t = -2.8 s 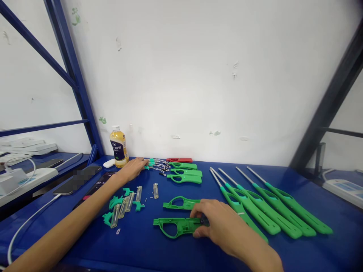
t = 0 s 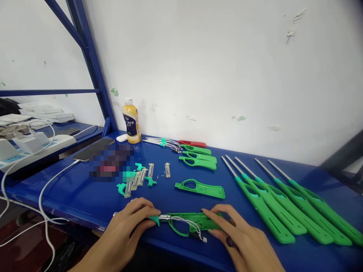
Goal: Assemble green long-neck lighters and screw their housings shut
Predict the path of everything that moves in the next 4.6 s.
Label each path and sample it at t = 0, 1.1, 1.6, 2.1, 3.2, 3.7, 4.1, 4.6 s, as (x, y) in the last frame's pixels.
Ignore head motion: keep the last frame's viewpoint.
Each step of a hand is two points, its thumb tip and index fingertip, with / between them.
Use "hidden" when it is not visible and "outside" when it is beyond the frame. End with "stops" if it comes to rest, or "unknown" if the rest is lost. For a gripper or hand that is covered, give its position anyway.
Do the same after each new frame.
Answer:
dark-handled screwdriver: (230, 242) (225, 256) (224, 254) hidden (227, 240) (226, 241) stops
metal lighter neck with teal collar and wires: (158, 219) (160, 218) (160, 218) (159, 219) (158, 217) (158, 216) (164, 215) (160, 214)
teal plastic trigger: (151, 181) (151, 181) (151, 181) (151, 181) (151, 181) (153, 181) (179, 212) (191, 222)
left hand: (150, 214)/(162, 214) (143, 217)/(164, 217) (144, 218)/(164, 217) (142, 218)/(164, 218) (146, 200)/(159, 193) (151, 176)/(156, 173) (164, 201)/(176, 204) (178, 213)/(193, 218)
right hand: (228, 230)/(202, 211) (203, 233)/(202, 230) (204, 235)/(203, 232) unknown

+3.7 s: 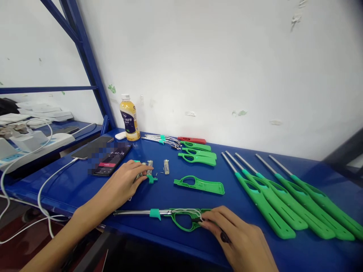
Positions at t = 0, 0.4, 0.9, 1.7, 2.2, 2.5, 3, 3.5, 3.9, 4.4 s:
teal plastic trigger: (151, 178) (177, 209) (189, 218) stops
left hand: (149, 173)/(154, 170) (162, 198)/(174, 200) (176, 209)/(191, 214) (180, 211)/(189, 219) (180, 210)/(189, 219) (177, 208)/(191, 214) (172, 205)/(191, 210) (174, 206)/(192, 209) (182, 217)/(197, 212) (187, 217)/(194, 212)

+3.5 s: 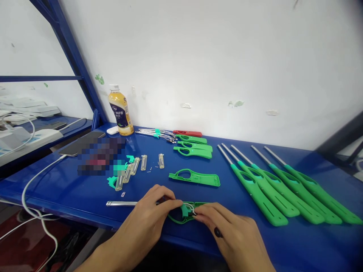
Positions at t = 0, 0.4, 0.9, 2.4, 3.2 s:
left hand: (169, 201)/(186, 203) (176, 211)/(191, 205) (181, 211)/(189, 206) (181, 213)/(189, 210) (137, 187)/(145, 185)
right hand: (200, 216)/(194, 213) (199, 215)/(195, 216) (199, 214)/(195, 214) (198, 222)/(195, 223) (202, 222)/(197, 218)

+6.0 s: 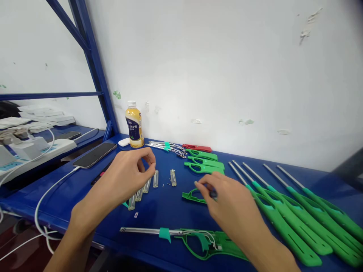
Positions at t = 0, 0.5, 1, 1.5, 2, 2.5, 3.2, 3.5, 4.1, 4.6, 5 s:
dark-handled screwdriver: (211, 190) (220, 195) (233, 200) (274, 213) (269, 215) (263, 214) (251, 231) (247, 233) (241, 235) (244, 250) (263, 224)
clear fuel tank: (173, 178) (185, 180) (203, 183) (234, 190) (230, 193) (227, 193) (212, 197) (210, 197) (207, 198) (204, 209) (226, 195)
small white valve lever: hidden hidden hidden hidden hidden hidden (201, 188) (204, 189) (202, 190) (200, 199) (217, 191)
left hand: (154, 164)/(152, 169) (159, 182)/(160, 189) (146, 171)/(144, 165) (146, 178)/(144, 172) (148, 179)/(147, 173) (153, 173)/(151, 169) (196, 181)/(205, 187) (196, 182)/(207, 192) (192, 183)/(197, 196) (183, 192)/(177, 221) (201, 195)/(208, 197)

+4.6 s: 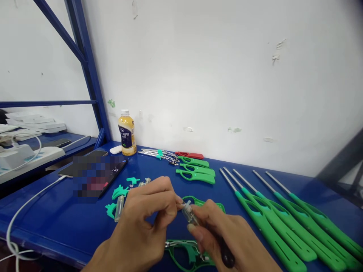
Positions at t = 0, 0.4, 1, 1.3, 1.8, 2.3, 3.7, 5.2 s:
dark-handled screwdriver: (227, 255) (245, 228) (233, 257) (235, 265) (243, 260) (237, 256) (232, 255) (241, 262)
green housing base half: (196, 255) (196, 255) (207, 254) (204, 254) (208, 249) (208, 250) (209, 255) (210, 253)
metal lighter neck with teal collar and wires: (168, 244) (168, 244) (141, 241) (140, 241) (140, 240) (140, 240) (143, 239) (145, 235)
clear fuel tank: (189, 215) (211, 200) (216, 246) (216, 254) (221, 239) (218, 238) (215, 238) (212, 240)
small white valve lever: (185, 205) (204, 196) (207, 252) (207, 261) (209, 242) (205, 240) (202, 239) (201, 238)
left hand: (168, 197)/(160, 227) (188, 201)/(195, 202) (189, 234)/(201, 238) (190, 236)/(201, 243) (192, 234)/(200, 244) (191, 233)/(201, 241) (192, 237)/(199, 247) (192, 236)/(199, 243)
right hand: (190, 221)/(197, 235) (218, 205)/(207, 201) (215, 246)/(200, 242) (227, 245)/(203, 245) (214, 239)/(221, 247) (212, 236)/(212, 243) (208, 236)/(209, 244) (213, 243)/(205, 237)

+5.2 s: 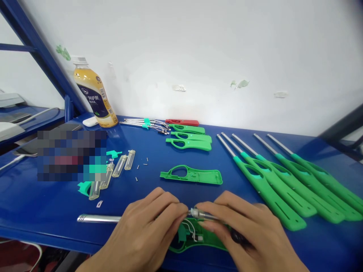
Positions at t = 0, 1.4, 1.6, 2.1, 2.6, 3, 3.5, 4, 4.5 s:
dark-handled screwdriver: (238, 236) (259, 244) (257, 247) (254, 252) hidden hidden hidden hidden hidden
metal lighter neck with teal collar and wires: (118, 219) (123, 219) (125, 218) (128, 215) (130, 213) (130, 212) (128, 213) (132, 213) (133, 212)
clear fuel tank: (204, 215) (215, 220) (215, 224) (210, 225) (208, 225) (207, 225) stops
small white valve lever: (190, 213) (200, 222) (201, 223) (200, 223) stops
left hand: (180, 213)/(188, 219) (197, 234)/(194, 212) (196, 231)/(192, 219) (193, 235)/(192, 226) (194, 231)/(195, 212) (195, 231)/(194, 210) (195, 232)/(193, 216) (192, 229)/(192, 227) (194, 231)/(194, 227)
right hand: (205, 217)/(196, 211) (217, 224)/(210, 215) (219, 227)/(210, 218) (219, 230)/(206, 213) (219, 233)/(205, 216) (216, 233)/(206, 216) (218, 236)/(206, 217) (219, 233)/(209, 228) (218, 234)/(204, 217)

